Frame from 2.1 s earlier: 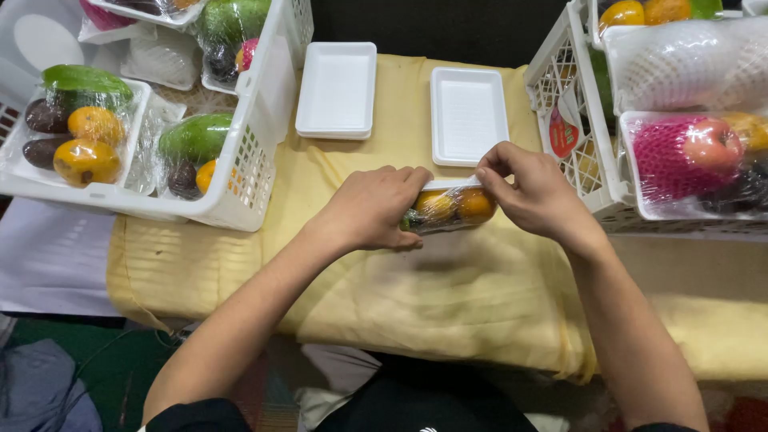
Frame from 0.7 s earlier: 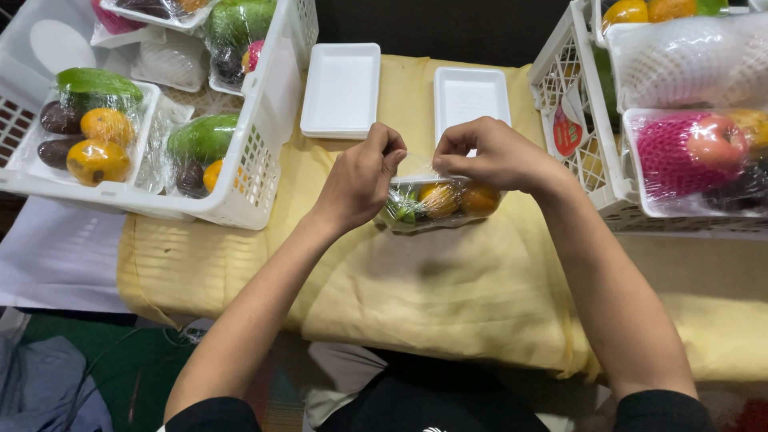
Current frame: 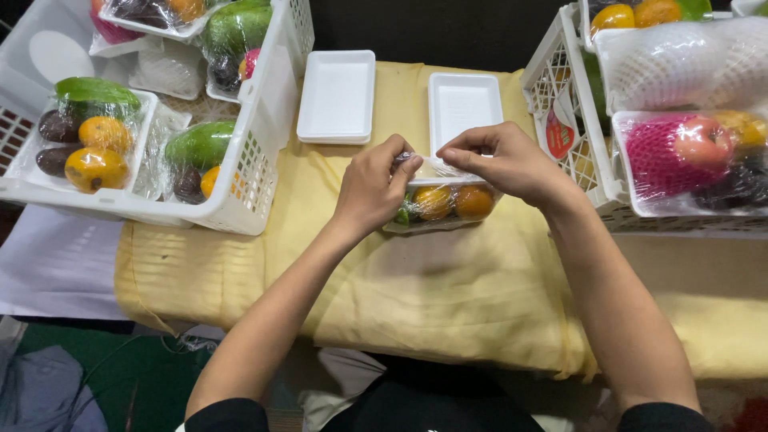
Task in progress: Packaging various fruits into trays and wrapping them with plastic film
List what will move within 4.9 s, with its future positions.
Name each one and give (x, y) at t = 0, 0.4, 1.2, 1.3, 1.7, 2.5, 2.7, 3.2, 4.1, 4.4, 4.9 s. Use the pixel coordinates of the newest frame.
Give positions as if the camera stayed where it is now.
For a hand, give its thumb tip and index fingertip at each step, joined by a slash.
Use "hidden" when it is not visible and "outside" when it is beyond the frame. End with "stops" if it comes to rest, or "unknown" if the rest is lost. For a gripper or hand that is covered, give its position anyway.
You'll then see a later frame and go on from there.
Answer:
wrapped tray with two oranges, green fruit and dark fruits: (439, 203) (445, 208) (433, 214) (435, 212) (438, 203) (438, 209) (439, 208) (445, 216) (449, 227) stops
left hand: (417, 158)/(411, 165) (421, 166)/(415, 171) (406, 180)/(409, 186) (408, 182)/(408, 187) (409, 168)/(402, 180) (416, 178)/(403, 187) (417, 170)/(407, 179) (423, 164)/(416, 171) (425, 150)/(418, 184) (467, 192)/(447, 200) (461, 182)/(452, 190)
right hand: (441, 158)/(438, 158) (452, 163)/(452, 163) (447, 184)/(449, 181) (447, 184)/(448, 183) (445, 174)/(440, 174) (436, 179)/(449, 183) (437, 177)/(446, 179) (448, 173)/(448, 174) (455, 165)/(450, 168) (461, 164)/(456, 172) (487, 179)/(494, 203)

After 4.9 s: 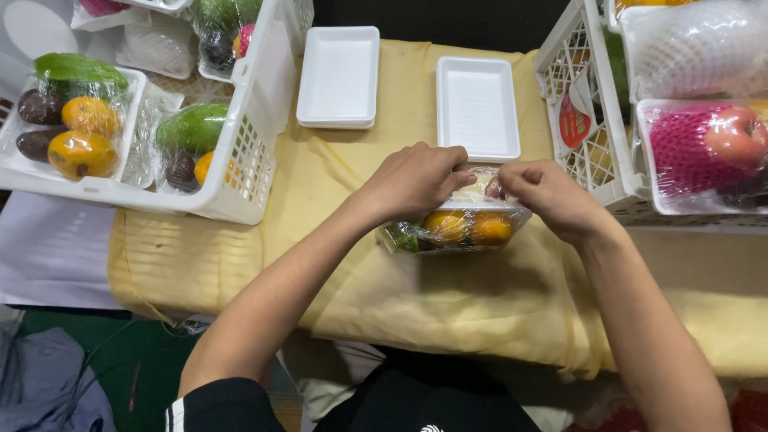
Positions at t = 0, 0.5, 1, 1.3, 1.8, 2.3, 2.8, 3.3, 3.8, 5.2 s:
wrapped tray with two oranges, green fruit and dark fruits: (454, 226) (454, 228) (451, 226) (451, 206) (446, 211) (441, 219) (443, 208) stops
left hand: (466, 176)/(456, 183) (468, 188)/(445, 196) (451, 183)/(438, 184) (452, 156)/(440, 157) (439, 175)/(425, 175) (433, 189)/(428, 199) (431, 181)/(429, 192) (428, 175)/(428, 188) (429, 175)/(429, 186) (437, 175)/(424, 182)
right hand: (494, 172)/(500, 198) (493, 184)/(504, 200) (486, 191)/(498, 176) (492, 161)/(504, 147) (478, 173)/(491, 157) (477, 189)/(473, 168) (474, 177)/(473, 164) (484, 174)/(468, 177) (501, 164)/(488, 153) (426, 229)/(436, 173)

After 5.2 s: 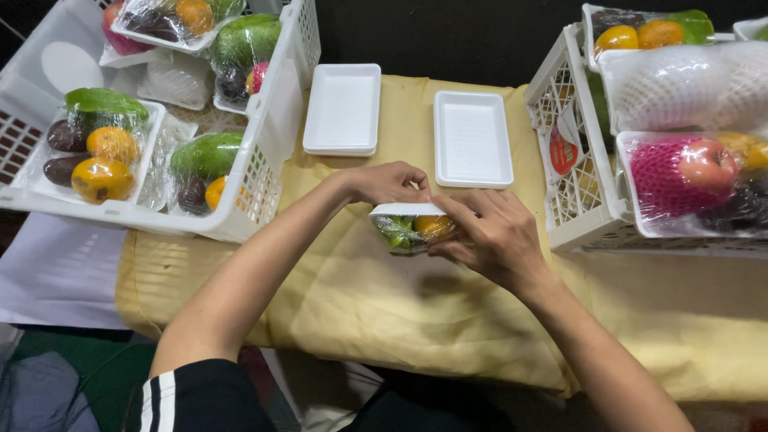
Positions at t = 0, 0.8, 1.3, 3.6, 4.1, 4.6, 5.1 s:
wrapped tray with two oranges, green fruit and dark fruits: (437, 228) (436, 221) (470, 225) hidden hidden hidden hidden
wrapped tray with large green mango, one orange and dark fruits: (178, 16) (178, 16) (178, 16) (178, 16) (178, 16) (178, 16) outside
left hand: (437, 198)/(424, 204) (399, 235)/(423, 183) (447, 242)/(437, 184) (427, 278)/(433, 269) (417, 272)/(422, 259) (225, 65)/(212, 40) (152, 4)/(133, 22)
right hand: (426, 248)/(435, 196) (437, 234)/(440, 186) (477, 241)/(499, 169) unknown

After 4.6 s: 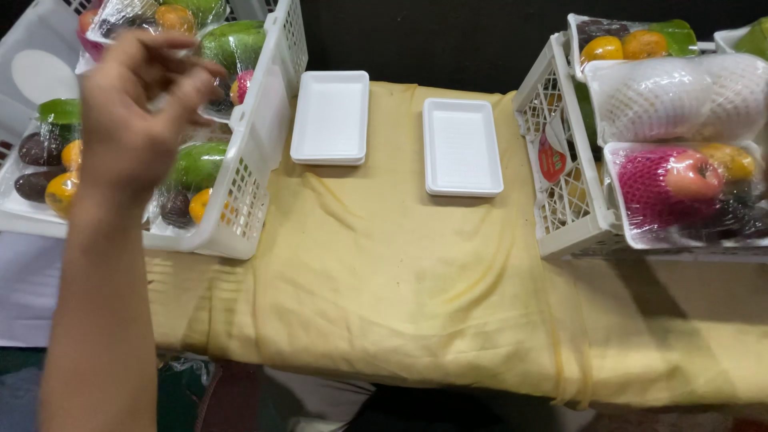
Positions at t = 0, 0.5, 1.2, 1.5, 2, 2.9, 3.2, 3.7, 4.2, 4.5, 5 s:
wrapped tray with large green mango, one orange and dark fruits: (156, 16) (159, 12) outside outside outside (425, 188) (430, 230) (439, 238) (434, 244) (433, 247) (434, 254)
left hand: (209, 84)/(195, 58) (132, 15)/(112, 32) outside/(87, 17) outside/(105, 9) outside (363, 200)/(373, 196) (382, 241)/(388, 235) (448, 232)/(445, 208) (456, 214)/(444, 215) (455, 219)/(445, 222) (450, 227)/(449, 201)
right hand: (740, 93)/(737, 112) (525, 147)/(531, 97) (488, 157)/(479, 131) (497, 159)/(489, 133) (511, 164)/(504, 138) (512, 131)/(465, 124) (488, 199)/(478, 173) (473, 232)/(477, 192) (467, 231)/(461, 199) (470, 214)/(470, 217) (484, 195)/(477, 202)

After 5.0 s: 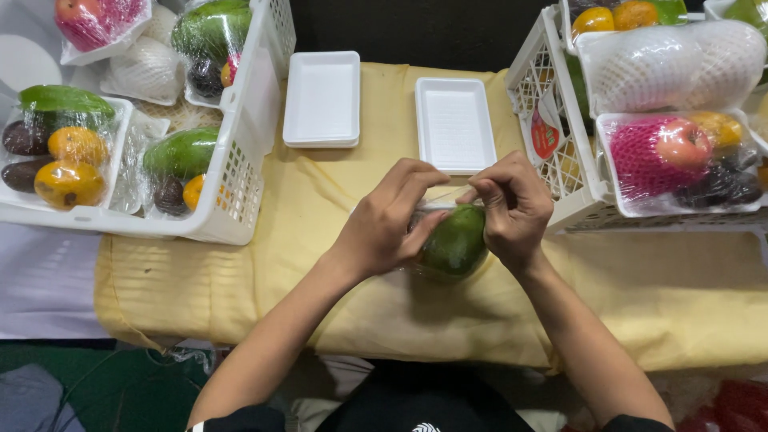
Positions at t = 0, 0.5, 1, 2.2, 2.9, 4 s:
wrapped tray with large green mango, one orange and dark fruits: (432, 236) (433, 238) (433, 224) (427, 226) (426, 225) (422, 220)
left hand: (447, 210)/(445, 183) (443, 208)/(435, 208) (435, 194)/(438, 200) (424, 205)/(449, 205) (424, 195)/(440, 195) (419, 201)/(432, 190)
right hand: (480, 176)/(473, 183) (469, 168)/(469, 170) (479, 169)/(475, 171) (468, 181)/(460, 163) (469, 192)/(451, 179) (486, 187)/(482, 186)

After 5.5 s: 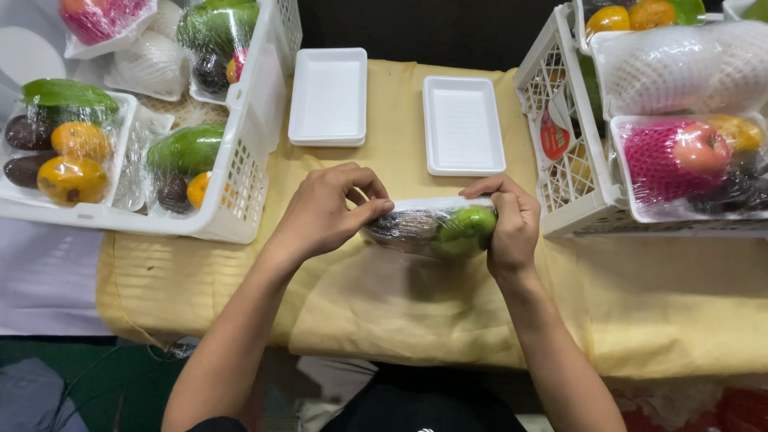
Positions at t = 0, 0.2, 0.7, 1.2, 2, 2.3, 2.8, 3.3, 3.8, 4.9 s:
wrapped tray with large green mango, one orange and dark fruits: (430, 227) (430, 225) (431, 234) (427, 229) (435, 230) (433, 232) (433, 236) (430, 240) (430, 237) (423, 241)
left hand: (385, 203)/(384, 201) (383, 203)/(379, 202) (378, 190)/(372, 193) (382, 182)/(384, 191) (408, 214)/(402, 212) (413, 213)/(406, 215) (413, 216)/(421, 213) (409, 211)/(407, 210) (410, 208)/(411, 206) (400, 211)/(410, 203)
right hand: (494, 195)/(470, 193) (493, 196)/(469, 194) (497, 208)/(471, 208) (496, 203)/(471, 200) (496, 205)/(469, 203) (495, 209)/(468, 207) (492, 213)/(469, 216) (492, 217)/(469, 219) (442, 207)/(434, 198) (436, 213)/(426, 200)

